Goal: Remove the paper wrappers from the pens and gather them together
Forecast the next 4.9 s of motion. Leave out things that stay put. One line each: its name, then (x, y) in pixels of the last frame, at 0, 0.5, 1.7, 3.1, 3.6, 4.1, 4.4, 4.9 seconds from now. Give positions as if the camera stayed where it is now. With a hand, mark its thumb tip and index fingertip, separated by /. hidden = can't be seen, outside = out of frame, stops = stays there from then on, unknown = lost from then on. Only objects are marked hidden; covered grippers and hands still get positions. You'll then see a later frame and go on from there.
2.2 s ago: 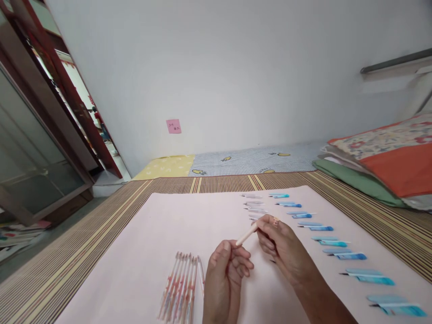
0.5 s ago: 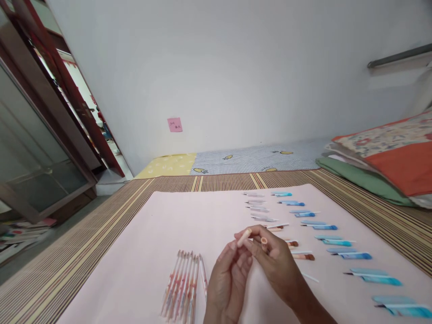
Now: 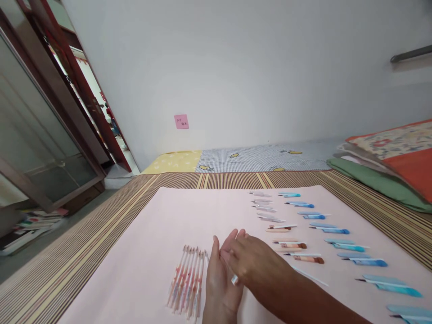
cream pen front section: (242, 246) (234, 255) (226, 245) hidden (248, 244) (239, 242) stops
peach printed pen barrel: (235, 279) (243, 254) (266, 246) (244, 248) (275, 235) (308, 264) (304, 250) (275, 237)
white pen refill: (310, 276) (310, 276) (310, 276) (310, 276) (310, 276) (307, 275) (294, 251) (265, 231)
left hand: (218, 235)/(234, 230) (222, 239)/(233, 232) (214, 239)/(216, 231) (225, 235)/(243, 247) (244, 246)/(246, 249) (236, 241)/(240, 245) (236, 242)/(241, 245) (238, 241)/(237, 250)
right hand: (238, 263)/(232, 266) (240, 250)/(234, 259) (254, 241)/(248, 239) (237, 255)/(232, 252) (265, 233)/(259, 234) (322, 277)/(318, 280) (305, 262)/(305, 263) (289, 234)/(285, 241)

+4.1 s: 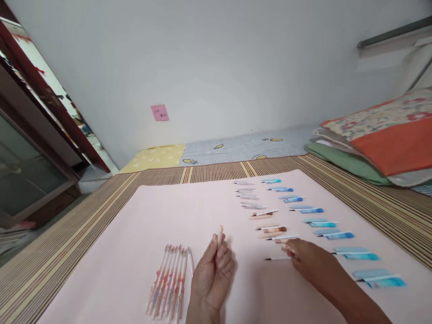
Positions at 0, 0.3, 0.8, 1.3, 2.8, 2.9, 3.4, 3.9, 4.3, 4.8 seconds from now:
cream pen front section: (220, 236) (221, 237) (222, 236) (220, 235) (216, 237) (217, 240) (219, 239) (232, 248) (235, 254) (235, 258)
peach printed pen barrel: (286, 246) (282, 234) (254, 226) (251, 220) (262, 200) (262, 215) (259, 228) (256, 231) (249, 235) (245, 240)
white pen refill: (285, 258) (271, 239) (242, 224) (237, 218) (219, 223) (221, 225) (225, 226) (240, 239) (248, 254) (247, 257)
left hand: (217, 235)/(221, 239) (217, 236)/(221, 239) (218, 235)/(218, 244) (215, 234)/(216, 244) (212, 233)/(217, 243) (213, 233)/(219, 240) (218, 233)/(220, 242) (229, 242)/(229, 254) (233, 242)/(233, 255) (235, 247)/(237, 253)
right hand: (299, 256)/(295, 259) (283, 245)/(283, 247) (267, 221)/(263, 229) (270, 218)/(257, 223) (250, 208)/(246, 213) (253, 211)/(247, 212) (244, 227)/(241, 221) (237, 231)/(238, 223) (229, 240)/(224, 232) (228, 251)/(221, 235)

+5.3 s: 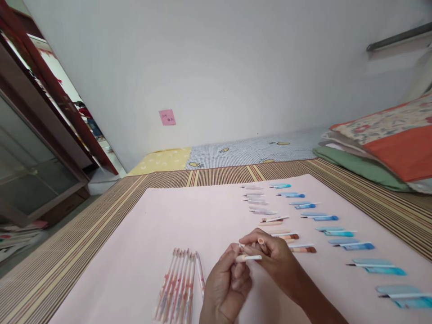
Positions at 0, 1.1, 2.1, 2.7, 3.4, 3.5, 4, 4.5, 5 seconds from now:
cream pen front section: (240, 258) (237, 259) (242, 260) (237, 253) (225, 247) (222, 247) (222, 247) (224, 250) (224, 250)
peach printed pen barrel: (262, 244) (262, 249) hidden hidden (264, 237) (265, 235) (260, 241) (257, 245) (256, 245)
white pen refill: (252, 257) (254, 260) (263, 267) (248, 249) (240, 242) (239, 241) (238, 244) (236, 248) (236, 248)
left hand: (237, 246)/(239, 255) (234, 243)/(236, 253) (236, 243)/(238, 258) (232, 242)/(233, 253) (219, 235)/(216, 252) (218, 235)/(214, 251) (216, 235)/(213, 251) (219, 235)/(213, 254) (220, 236)/(218, 253)
right hand: (245, 244)/(241, 246) (257, 237)/(247, 237) (249, 249)/(237, 248) (249, 241)/(243, 242) (265, 237)/(257, 236) (266, 235)/(259, 236) (261, 241)/(255, 246) (257, 244)/(253, 251) (257, 245)/(254, 252)

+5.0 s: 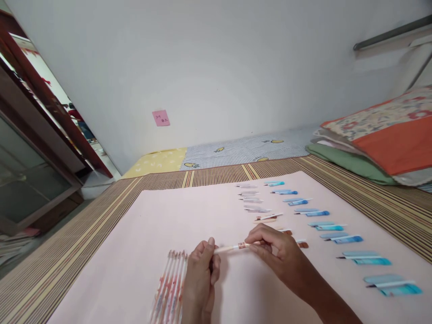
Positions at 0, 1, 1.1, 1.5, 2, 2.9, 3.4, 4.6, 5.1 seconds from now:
cream pen front section: (219, 250) (216, 244) (216, 244) (219, 244) (226, 247) (239, 254) (245, 254) (222, 252) (216, 244)
peach printed pen barrel: (250, 244) (249, 237) (249, 237) (247, 238) (250, 238) (256, 234) (267, 226) (233, 248) (221, 237)
white pen refill: (230, 248) (232, 241) (232, 241) (230, 243) (234, 244) (245, 245) (252, 241) (221, 235) (214, 228)
left hand: (214, 237)/(213, 254) (219, 243)/(217, 239) (221, 244)/(218, 239) (216, 242)/(213, 241) (222, 241)/(219, 244) (246, 251)/(249, 251) (248, 253)/(254, 248) (239, 247)/(239, 242) (226, 238)/(230, 251)
right hand: (250, 244)/(248, 251) (247, 233)/(249, 239) (247, 232)/(249, 239) (245, 234)/(247, 239) (247, 236)/(246, 236) (251, 231)/(257, 238) (263, 220)/(266, 220) (239, 236)/(233, 242) (234, 243)/(225, 246)

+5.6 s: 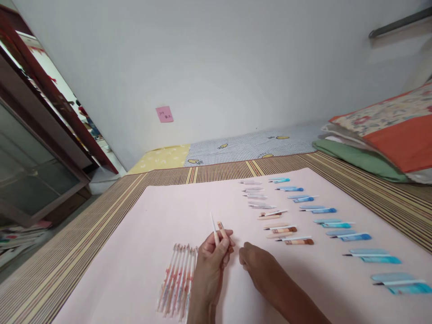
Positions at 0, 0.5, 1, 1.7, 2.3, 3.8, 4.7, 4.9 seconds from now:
cream pen front section: (217, 238) (224, 243) (228, 247) (234, 250) (236, 250) (220, 237) (221, 249) (221, 252)
peach printed pen barrel: (223, 232) (234, 238) (241, 245) (246, 247) (248, 249) (240, 228) (250, 238) (247, 245)
white pen refill: (214, 224) (224, 226) (227, 229) (236, 234) (238, 235) (221, 224) (232, 243) (229, 249)
left hand: (227, 237)/(231, 232) (238, 245)/(242, 239) (245, 255)/(246, 254) (251, 256)/(252, 255) (254, 256)/(252, 261) (219, 233)/(230, 227) (226, 246)/(235, 246) (224, 254)/(227, 249)
right hand: (249, 264)/(244, 269) (253, 230)/(248, 228) (253, 233)/(251, 231) (254, 237)/(249, 240) (256, 241)/(244, 243) (246, 231)/(241, 238) (259, 234)/(257, 242) (252, 239)/(251, 248)

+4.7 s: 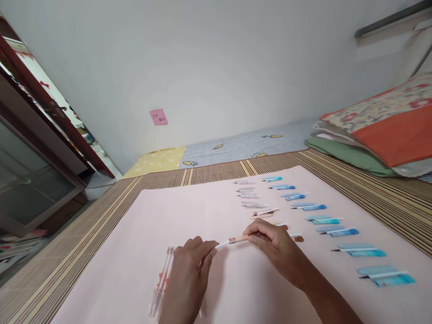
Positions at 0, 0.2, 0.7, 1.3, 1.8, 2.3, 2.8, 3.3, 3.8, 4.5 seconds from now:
cream pen front section: (211, 251) (211, 253) (196, 244) (197, 243) (198, 241) (202, 237) (205, 239) (207, 236) (196, 233) (195, 244)
peach printed pen barrel: (240, 238) (236, 245) (233, 242) (231, 240) (230, 241) (228, 244) (229, 243) (230, 247) (223, 243) (227, 242)
left hand: (216, 248)/(226, 247) (215, 255)/(218, 251) (208, 237)/(207, 247) (210, 240)/(209, 244) (212, 240)/(210, 246) (211, 239)/(212, 233) (216, 240)/(217, 235) (216, 237)/(221, 234) (206, 234)/(209, 230) (212, 235)/(215, 242)
right hand: (248, 234)/(246, 242) (242, 240)/(240, 249) (240, 240)/(240, 245) (238, 236)/(239, 246) (237, 240)/(240, 249) (233, 239)/(241, 255) (234, 241)/(236, 256) (232, 241)/(230, 251) (232, 246)/(232, 251) (232, 241)/(230, 250)

